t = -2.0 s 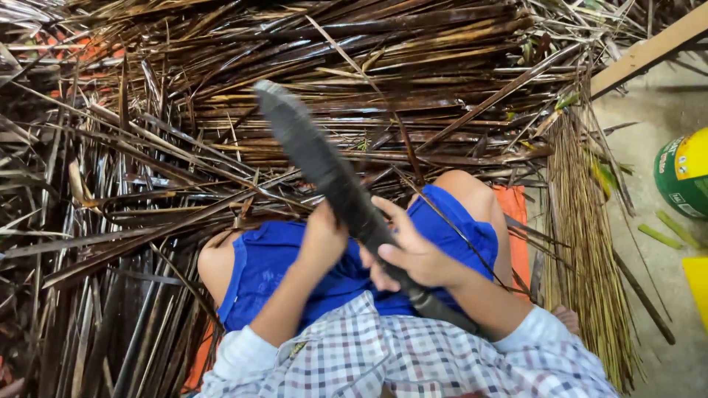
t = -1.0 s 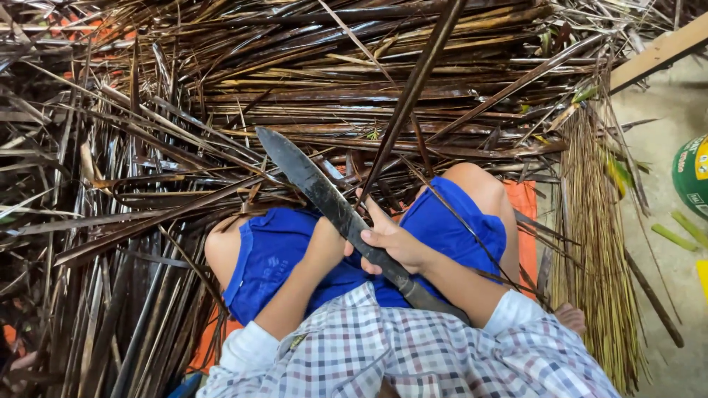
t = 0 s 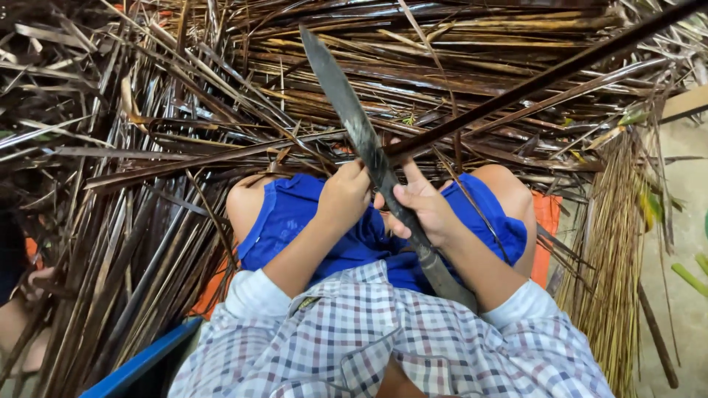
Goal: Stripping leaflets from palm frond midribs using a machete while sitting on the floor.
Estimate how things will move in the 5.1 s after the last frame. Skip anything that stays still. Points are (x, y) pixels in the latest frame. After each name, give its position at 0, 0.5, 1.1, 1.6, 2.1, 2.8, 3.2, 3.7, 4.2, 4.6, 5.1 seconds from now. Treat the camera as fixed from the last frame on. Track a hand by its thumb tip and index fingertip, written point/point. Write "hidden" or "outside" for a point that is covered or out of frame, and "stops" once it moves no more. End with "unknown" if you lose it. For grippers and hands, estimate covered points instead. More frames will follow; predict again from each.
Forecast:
machete: (378, 168) (388, 143) (386, 146) (385, 148) (372, 149) (455, 122) (493, 117) (532, 114) (556, 111) (372, 144) (356, 158)
brown palm leaflet with thin midrib: (531, 86) (531, 114) (506, 79) (454, 75) (447, 82) (440, 107) (349, 136) (174, 162) (254, 59) (463, 60) (524, 103)
left hand: (366, 178)/(371, 166) (375, 150)/(376, 163) (386, 153)/(390, 144) (391, 147)/(390, 144) (364, 159)/(369, 160) (305, 185)/(310, 181) (190, 184)/(202, 174) (47, 215)/(48, 195) (258, 137)/(260, 132) (358, 159)/(369, 151) (339, 172)/(346, 174)
right hand: (395, 187)/(396, 145) (406, 180)/(412, 120) (406, 189)/(412, 130) (398, 185)/(404, 129) (388, 181)/(402, 126) (456, 121)/(469, 94) (494, 114)/(507, 96) (529, 115)/(547, 95) (545, 120)/(603, 96) (392, 187)/(411, 126) (376, 188)/(374, 139)

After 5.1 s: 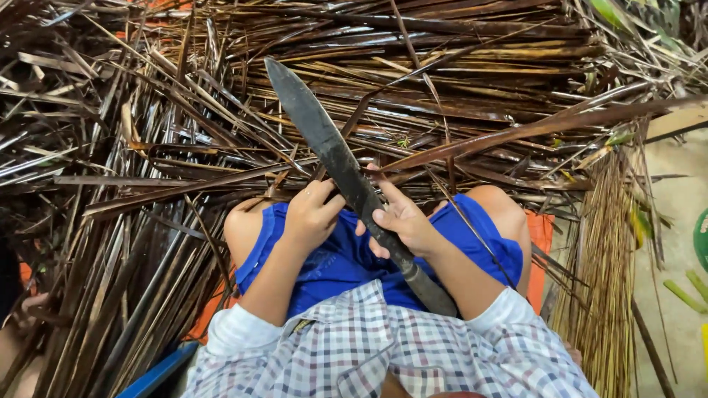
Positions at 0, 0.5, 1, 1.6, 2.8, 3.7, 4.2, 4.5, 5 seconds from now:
machete: (354, 186) (382, 168) (432, 144) (468, 143) (522, 143) (373, 184) (406, 169) (427, 161) (487, 147)
brown palm leaflet with thin midrib: (514, 134) (488, 121) (470, 131) (410, 146) hidden (471, 119) (478, 131) (467, 143) (409, 164)
left hand: (337, 198)/(344, 200) (320, 203)/(335, 192) (281, 199)/(299, 190) (192, 189)/(214, 182) (254, 185)/(257, 171) (370, 199)/(379, 204) (349, 205)/(359, 193) (331, 208)/(341, 198) (260, 210)/(278, 202)
right hand: (374, 215)/(371, 167) (394, 192)/(388, 160) (436, 170)/(437, 140) (469, 155)/(476, 130) (499, 170)/(525, 155) (389, 219)/(396, 166) (415, 202)/(428, 152) (431, 194)/(447, 145) (485, 174)/(506, 135)

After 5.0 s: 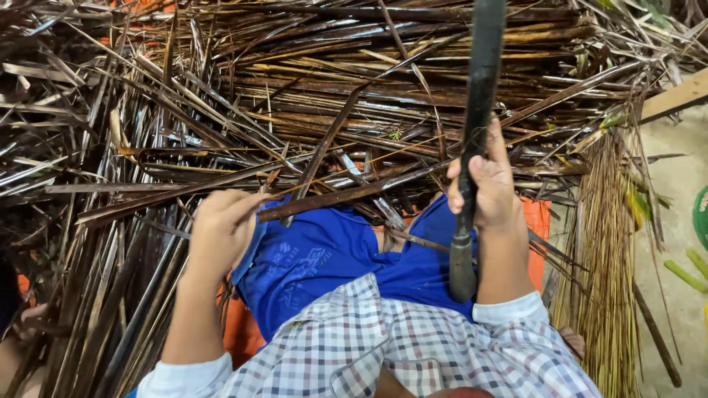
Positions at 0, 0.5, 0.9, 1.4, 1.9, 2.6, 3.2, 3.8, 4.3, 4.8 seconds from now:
machete: (476, 133) (531, 126) (568, 131) (431, 148) (409, 158) (414, 153) (373, 178) (467, 141) (349, 193) (403, 162)
brown palm leaflet with thin midrib: (398, 154) (288, 160) (265, 167) (329, 159) (371, 192) (388, 176) (391, 155) (392, 163) (380, 137) (377, 165)
left hand: (251, 208)/(268, 199) (139, 227)/(146, 208) (143, 227)/(139, 213) (329, 176)/(317, 189) (401, 221)/(397, 195) (361, 195)/(370, 185) (355, 179)/(373, 176) (298, 180)/(307, 178) (324, 181)/(337, 186) (318, 182)/(328, 182)
right hand: (474, 160)/(494, 119) (523, 148)/(550, 114) (551, 146)/(590, 131) (436, 191)/(449, 140) (418, 186)/(408, 169) (421, 187)/(422, 150) (394, 208)/(376, 194) (460, 161)/(456, 155) (372, 220)/(357, 216) (409, 190)/(402, 181)

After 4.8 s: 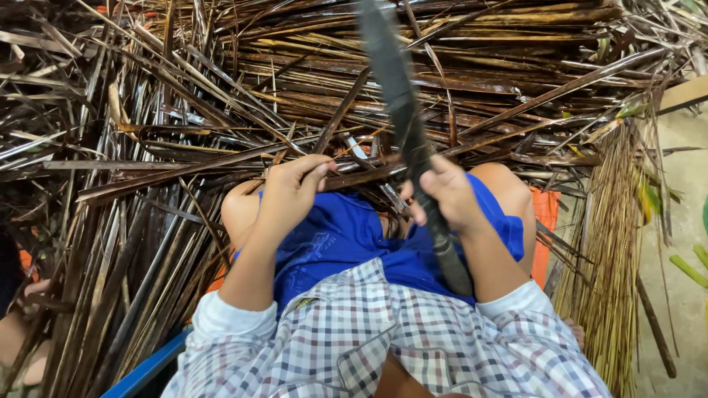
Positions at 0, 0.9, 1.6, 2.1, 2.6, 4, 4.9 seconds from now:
machete: (414, 146) (395, 201) stops
brown palm leaflet with thin midrib: (387, 148) (394, 174) (617, 248) hidden hidden hidden hidden
long brown leaf strip: (389, 171) (389, 171) (389, 171) (389, 171) (389, 171) (328, 163) hidden
broad dark brown palm leaflet: hidden hidden hidden hidden hidden (664, 83) (315, 67)
left hand: (325, 165)/(336, 165) (348, 188)/(355, 196) (288, 139)/(288, 138) (338, 150)/(336, 140) (208, 140)/(215, 122) (226, 180)/(238, 179) (338, 118)/(353, 116)
right hand: (420, 176)/(412, 166) (418, 186)/(421, 152) (613, 312)/(609, 310) (575, 307)/(602, 309) (600, 159)/(617, 169) (634, 156)/(638, 143) (560, 220)/(569, 184)

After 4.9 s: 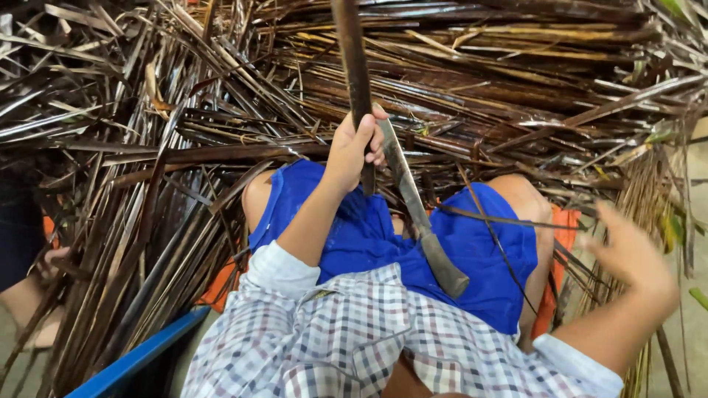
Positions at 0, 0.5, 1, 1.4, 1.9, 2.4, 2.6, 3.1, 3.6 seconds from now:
machete: (414, 203) (416, 205) (416, 210) (412, 201) (455, 192) (468, 142) (385, 174) (390, 167) (404, 154)
broad dark brown palm leaflet: (353, 61) (395, 67) (399, 70) (412, 68) (408, 36) (431, 48) (470, 68) (493, 82) (535, 107)
left hand: (369, 113)/(384, 113) (393, 137)/(408, 115) (394, 149)/(414, 130) (389, 147)/(405, 144) (380, 140)/(388, 126) (389, 139)/(400, 125) (388, 146)/(401, 133) (391, 166)/(407, 160) (397, 188)/(415, 187)
right hand: (582, 239)/(595, 203) (410, 182)/(411, 176) (406, 185)/(401, 196) (401, 184)/(416, 173) (444, 186)/(434, 166) (465, 214)/(440, 226) (412, 219)/(392, 208) (412, 209)/(395, 198) (423, 201)/(406, 185)

